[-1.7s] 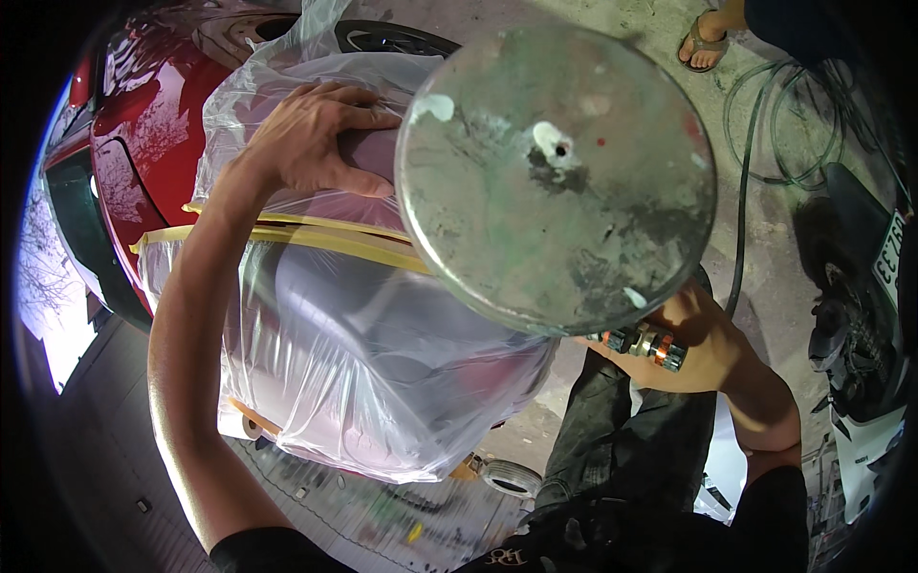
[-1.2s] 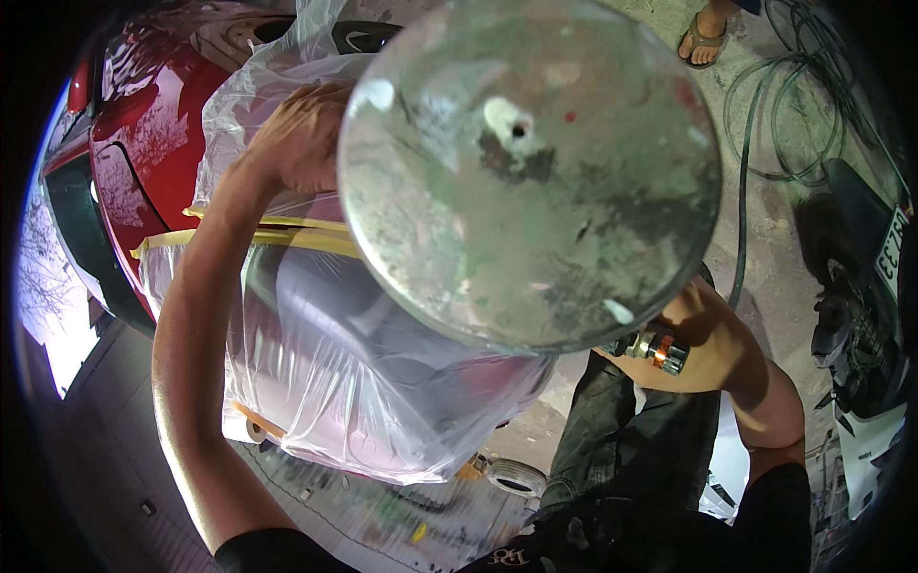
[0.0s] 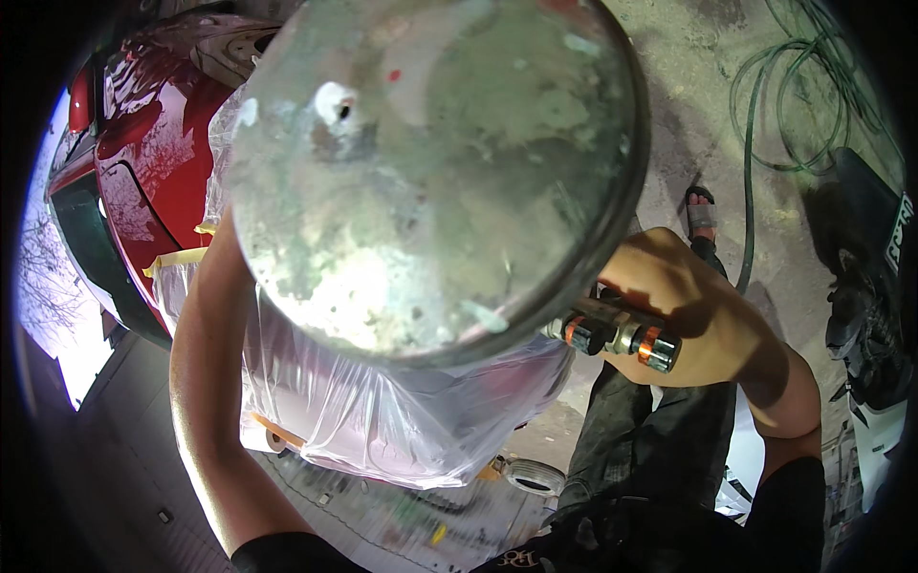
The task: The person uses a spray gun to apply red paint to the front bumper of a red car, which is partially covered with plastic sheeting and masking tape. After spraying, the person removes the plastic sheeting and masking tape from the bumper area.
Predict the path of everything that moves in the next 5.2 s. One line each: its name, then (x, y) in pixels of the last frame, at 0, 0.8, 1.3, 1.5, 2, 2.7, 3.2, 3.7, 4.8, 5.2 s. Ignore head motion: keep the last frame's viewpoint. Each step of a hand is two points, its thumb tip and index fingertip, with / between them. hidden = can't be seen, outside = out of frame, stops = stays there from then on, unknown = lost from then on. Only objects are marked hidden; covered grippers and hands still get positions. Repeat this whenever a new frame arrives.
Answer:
metal paint spray gun with cup: (448, 186) (431, 182) (424, 186) (468, 220) (442, 178) (479, 199) (580, 249) (590, 224) (597, 242) (626, 274)
right hand: (598, 330)/(552, 272) (596, 321)/(552, 280) (580, 320)/(577, 290) (598, 345)/(586, 309) (613, 331)/(575, 273) (615, 332)/(592, 297) (662, 360)/(641, 325) (652, 365)/(638, 299) (657, 358)/(651, 315) (678, 373)/(672, 343)

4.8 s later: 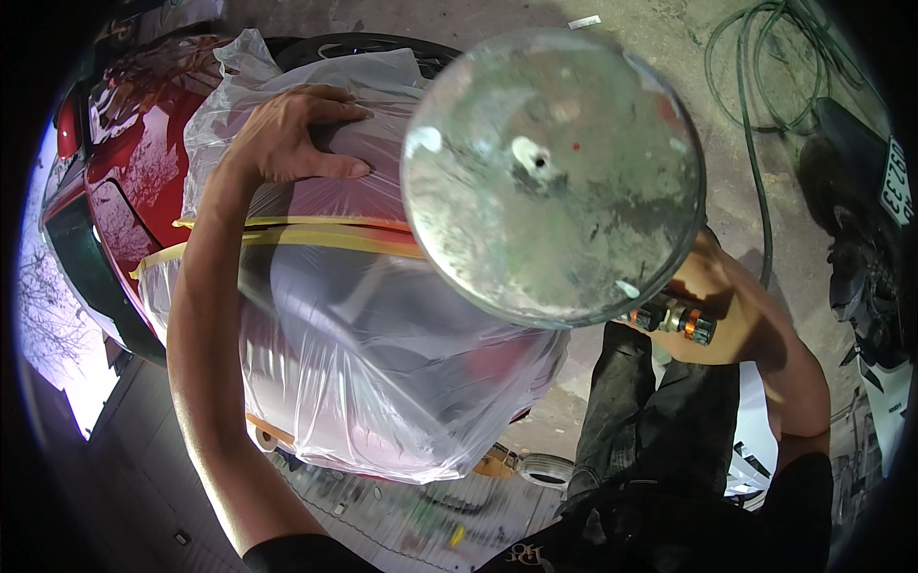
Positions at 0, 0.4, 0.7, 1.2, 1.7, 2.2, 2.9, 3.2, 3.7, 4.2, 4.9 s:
metal paint spray gun with cup: (556, 189) (594, 222) (566, 202) (619, 227) (626, 225) (625, 216) (631, 225) (634, 237) (649, 237) (665, 231) (649, 224)
left hand: (356, 176)/(357, 112) (356, 178)/(355, 110) (355, 175)/(355, 110) (352, 170)/(353, 103) (358, 165)/(352, 102) (362, 168)/(356, 110) (359, 162)/(356, 100) (360, 164)/(349, 98) (273, 180)/(266, 138) (653, 393)/(621, 365) (697, 335)/(654, 331)
right hand: (640, 311)/(624, 258) (667, 327)/(654, 291) (648, 332)/(616, 273) (665, 328)/(643, 290) (650, 340)/(631, 298) (644, 345)/(634, 313) (645, 346)/(628, 307) (644, 348)/(629, 305) (640, 350)/(633, 321) (644, 336)/(648, 301) (628, 322)/(633, 298)

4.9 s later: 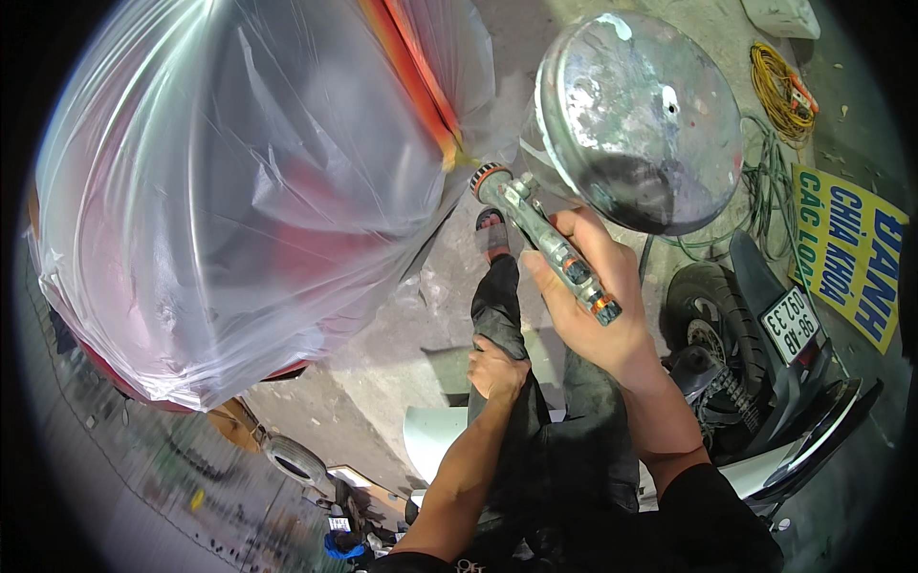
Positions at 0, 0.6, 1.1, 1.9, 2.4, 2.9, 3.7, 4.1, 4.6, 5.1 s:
metal paint spray gun with cup: (620, 153) (632, 198) (648, 213) (654, 215) (698, 215) (676, 194) (731, 181) (674, 226) (657, 226) (660, 232)
right hand: (529, 259)/(549, 231) (519, 284)/(539, 256) (526, 279)/(545, 245) (529, 296)/(549, 270) (527, 297)/(552, 270) (535, 290)/(560, 268) (539, 284)/(568, 253) (557, 321)/(573, 287) (555, 312)/(571, 284) (545, 320)/(568, 273)

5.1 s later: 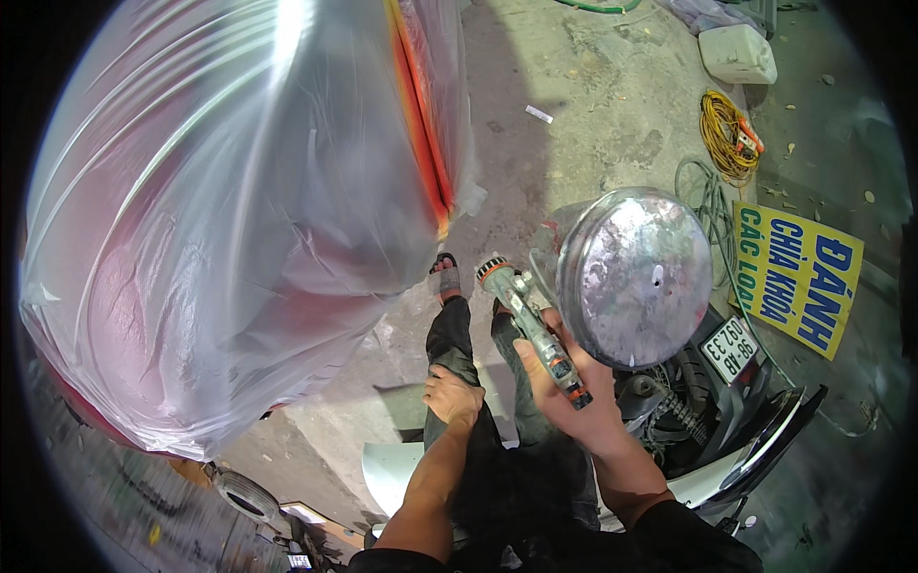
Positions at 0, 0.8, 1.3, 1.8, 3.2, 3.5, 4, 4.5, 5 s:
metal paint spray gun with cup: (614, 286) (654, 255) (636, 255) (633, 234) (604, 167) (587, 146) (605, 91) (579, 107) (561, 109)
left hand: (469, 391)/(433, 371) (465, 392)/(433, 373) (464, 385)/(433, 365) (471, 381)/(440, 366) (479, 391)/(448, 388) (481, 395)/(458, 390) (477, 412)/(465, 409) outside (373, 9)/outside
right hand: (522, 358)/(539, 320) (527, 343)/(544, 313) (526, 348)/(545, 308) (527, 336)/(547, 279) (547, 283)/(546, 243) (570, 274)/(569, 224) (606, 239)/(592, 165) (607, 239)/(607, 187) (600, 231)/(594, 181)

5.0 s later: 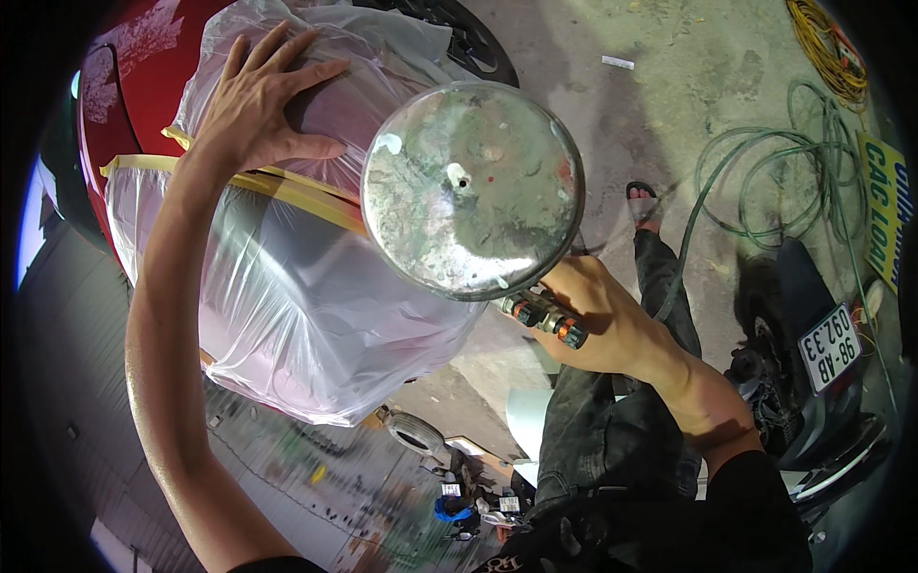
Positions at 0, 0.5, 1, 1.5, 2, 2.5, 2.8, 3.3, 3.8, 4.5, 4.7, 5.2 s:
metal paint spray gun with cup: (475, 202) (470, 186) (444, 189) (441, 180) (434, 176) (425, 177) (388, 158) (420, 149) (412, 164) (517, 177) (523, 177) (537, 179)
left hand: (331, 154)/(340, 59) (323, 147)/(338, 58) (319, 133)/(336, 59) (322, 130)/(343, 58) (323, 128)/(345, 61) (328, 115)/(353, 65) (312, 114)/(341, 56) (318, 100)/(344, 43) (330, 104)/(357, 64) (287, 147)/(335, 64) (292, 143)/(335, 64) (301, 140)/(345, 60)
right hand: (522, 309)/(513, 266) (520, 303)/(518, 261) (512, 308)/(503, 264) (509, 300)/(504, 256) (503, 298)/(499, 252) (509, 302)/(499, 253) (503, 295)/(477, 238) (513, 289)/(481, 233) (503, 289)/(493, 238) (550, 288)/(527, 241) (549, 293)/(526, 243) (545, 308)/(525, 255)

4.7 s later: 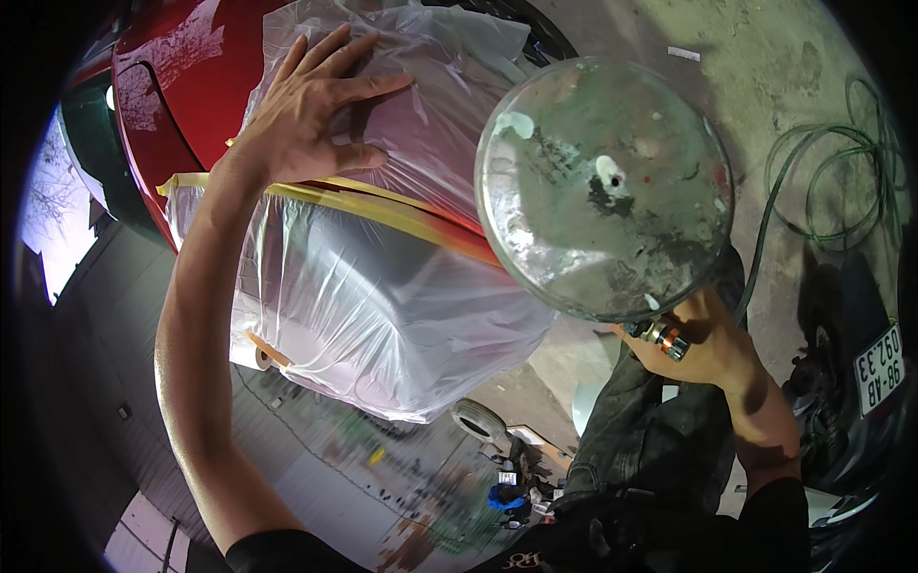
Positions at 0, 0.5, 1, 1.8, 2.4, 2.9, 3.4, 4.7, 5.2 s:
metal paint spray gun with cup: (605, 199) (618, 200) (588, 220) (572, 200) (543, 201) (536, 194) (538, 187) (541, 181) (517, 175)
left hand: (365, 154)/(402, 75) (374, 151)/(412, 70) (370, 160)/(411, 70) (434, 193)/(440, 77) (414, 159)/(446, 83) (414, 144)/(438, 74) (410, 139)/(435, 78) (413, 131)/(442, 80) (410, 123)/(432, 68)
right hand: (626, 315)/(608, 268) (621, 328)/(606, 277) (624, 320)/(615, 280) (620, 312)/(596, 252) (597, 304)/(589, 261) (594, 304)/(581, 261) (595, 308)/(570, 250) (584, 303)/(571, 250) (561, 299)/(567, 252)

